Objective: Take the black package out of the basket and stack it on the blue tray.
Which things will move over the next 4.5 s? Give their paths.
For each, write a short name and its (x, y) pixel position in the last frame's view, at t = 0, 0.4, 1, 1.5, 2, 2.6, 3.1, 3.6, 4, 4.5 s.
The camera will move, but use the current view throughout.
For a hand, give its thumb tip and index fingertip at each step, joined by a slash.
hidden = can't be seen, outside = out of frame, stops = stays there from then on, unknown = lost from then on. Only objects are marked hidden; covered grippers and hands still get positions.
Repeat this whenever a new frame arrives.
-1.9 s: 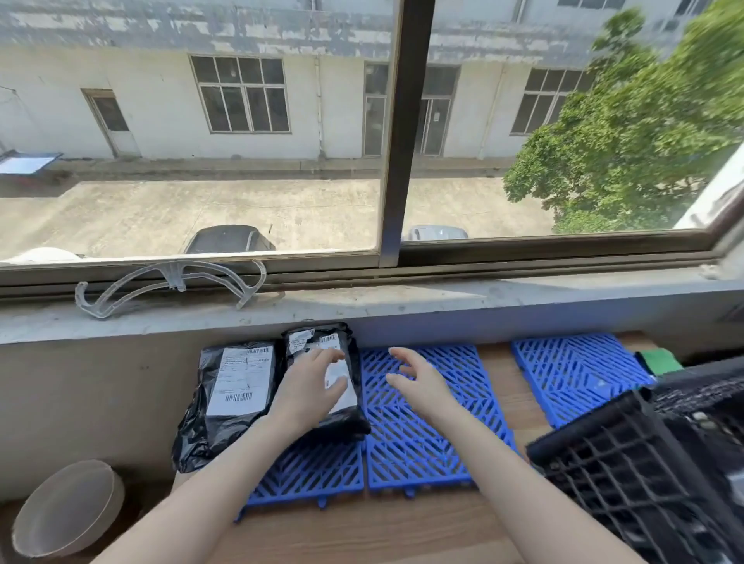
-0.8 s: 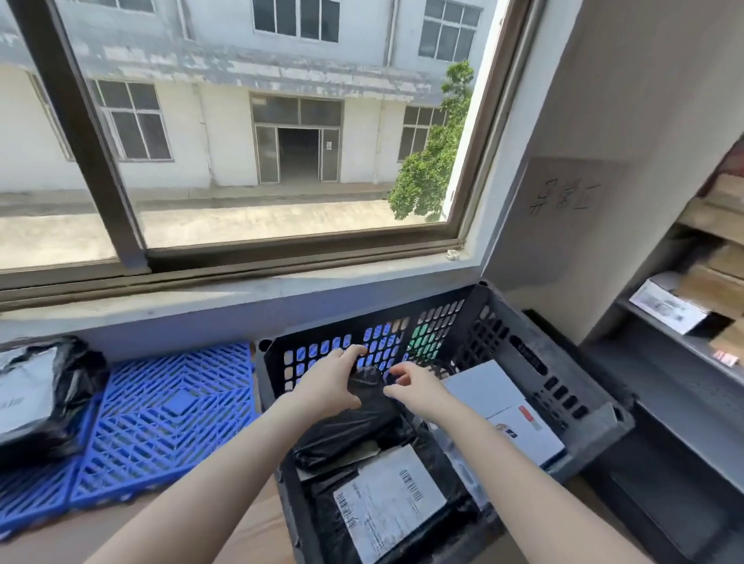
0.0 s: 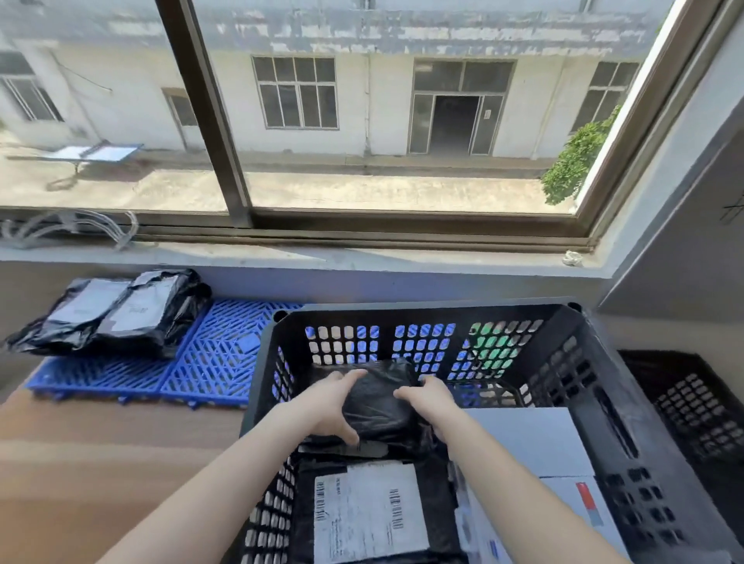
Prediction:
black package with white label: (374, 407) (371, 386) (336, 388) (280, 374) (89, 342) outside (34, 294) (61, 293) (78, 297) (78, 300)
left hand: (357, 442)/(364, 366) (386, 433)/(362, 350) (322, 359)/(306, 318) (218, 317)/(161, 292) (38, 381)/(25, 331) outside outside/(2, 283) (27, 313)/(51, 293) (53, 318)/(65, 295) (41, 285)/(50, 274)
right hand: (396, 388)/(418, 380) (396, 361)/(391, 362) (370, 366)/(371, 334) (298, 350)/(301, 328) (107, 317)/(152, 295) (25, 342)/(38, 323) (55, 311)/(61, 293) (61, 324)/(86, 295) (63, 326)/(93, 294) (75, 299)/(103, 275)

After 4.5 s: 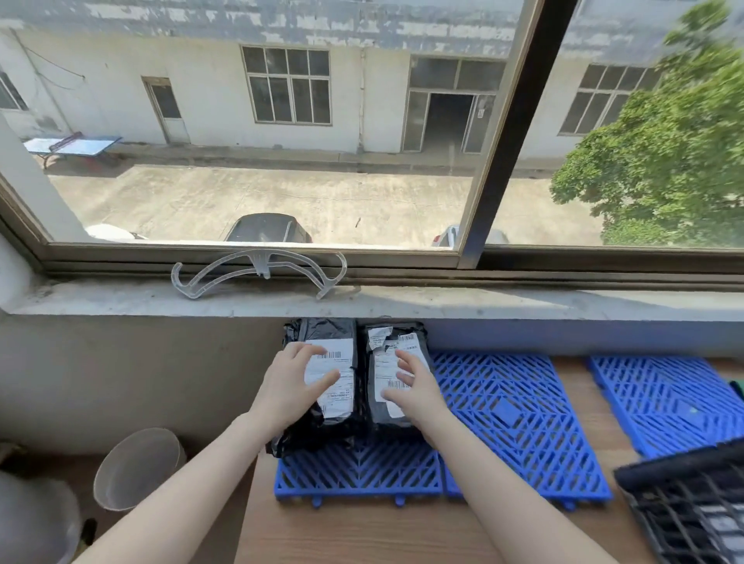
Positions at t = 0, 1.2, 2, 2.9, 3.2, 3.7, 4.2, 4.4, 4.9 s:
black package with large white label: outside outside outside outside outside outside outside outside (664, 503)
left hand: (336, 372)/(326, 352) outside outside outside outside outside outside outside outside/(672, 493)
right hand: (384, 389)/(392, 351) outside outside outside outside outside outside outside outside/(692, 452)

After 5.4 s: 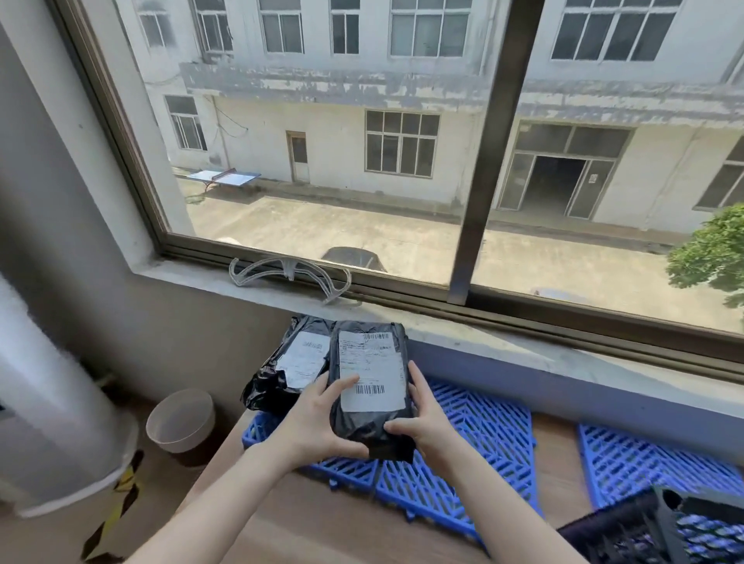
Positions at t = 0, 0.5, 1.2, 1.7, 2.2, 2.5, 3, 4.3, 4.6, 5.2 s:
black package with large white label: (372, 386) (363, 373) (360, 362) (359, 346) stops
left hand: (369, 448)/(361, 372) (343, 413)/(348, 362) (340, 382)/(344, 347) (472, 412)/(466, 364) outside outside outside outside outside outside
right hand: (388, 433)/(403, 363) (358, 403)/(379, 355) (365, 382)/(398, 351) (523, 397)/(553, 359) outside outside outside outside outside outside

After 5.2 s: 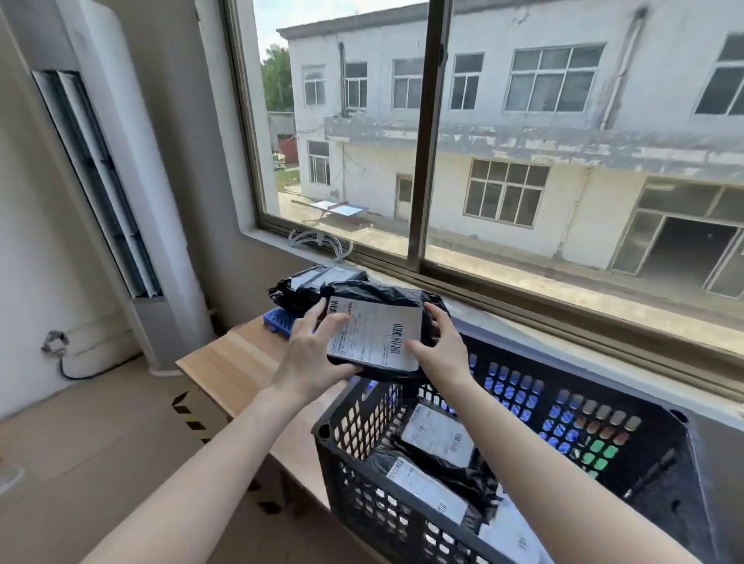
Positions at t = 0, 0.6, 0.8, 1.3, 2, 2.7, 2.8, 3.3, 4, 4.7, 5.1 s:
black package with two-barcode label: (375, 333) (270, 307) (276, 291) (307, 263) (313, 279) (321, 280) (319, 278) (303, 270) (302, 271) stops
left hand: (355, 364)/(347, 316) (248, 328)/(240, 293) (258, 308)/(252, 278) (289, 269)/(289, 248) (293, 277)/(303, 264) (306, 274)/(318, 264) (303, 271)/(315, 261) (278, 266)/(288, 261) (279, 261)/(288, 258) (334, 278)/(348, 265) (414, 359)/(435, 339)
right hand: (406, 340)/(424, 301) (286, 308)/(304, 276) (290, 291)/(307, 265) (315, 262)/(332, 245) (314, 279)/(336, 265) (312, 274)/(311, 277) (307, 270)/(314, 272) (287, 270)/(303, 264) (291, 267)/(312, 260) (358, 284)/(377, 279) (430, 383)/(454, 384)

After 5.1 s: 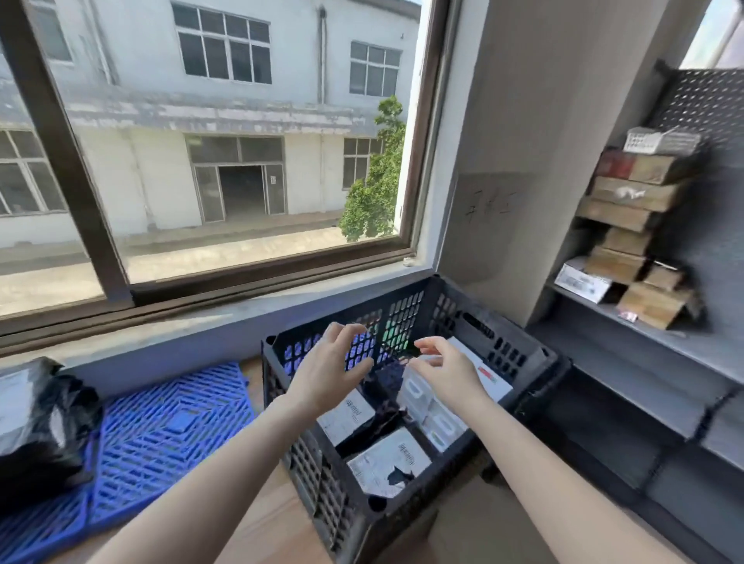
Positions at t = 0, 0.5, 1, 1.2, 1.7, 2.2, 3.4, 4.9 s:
black package with creased label: (346, 419) (346, 419) (347, 406) (342, 410) (339, 422) (356, 381) (82, 480) outside
left hand: (372, 355)/(365, 326) (369, 342)/(353, 323) (338, 385)/(308, 377) (343, 405)/(305, 394) (354, 426)/(311, 416) (363, 396)/(325, 376) (53, 541)/outside outside
right hand: (410, 356)/(414, 342) (385, 337)/(385, 327) (353, 380)/(351, 363) (352, 388)/(350, 369) (352, 402)/(350, 380) (375, 367)/(368, 343) (146, 447)/(143, 374) outside

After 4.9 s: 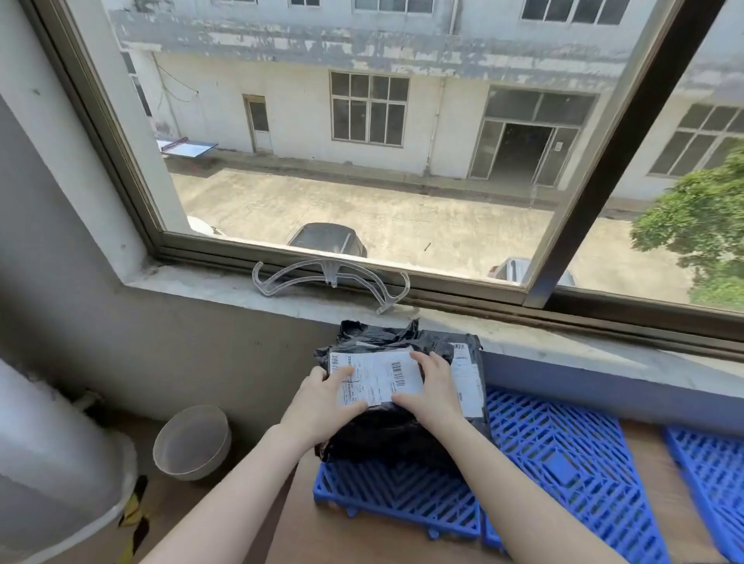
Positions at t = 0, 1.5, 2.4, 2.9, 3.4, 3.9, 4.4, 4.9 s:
black package with creased label: (381, 376) (399, 371) (372, 366) (363, 365) (378, 369) (381, 371) (381, 371) hidden
left hand: (366, 397)/(351, 363) (373, 388)/(380, 363) (362, 391)/(352, 340) (367, 401)/(355, 359) (374, 399)/(364, 371) (419, 383)/(409, 337) outside outside
right hand: (392, 396)/(410, 354) (416, 393)/(429, 352) (387, 379)/(405, 353) (377, 382)/(389, 352) (396, 392)/(403, 358) (470, 382)/(489, 350) outside outside

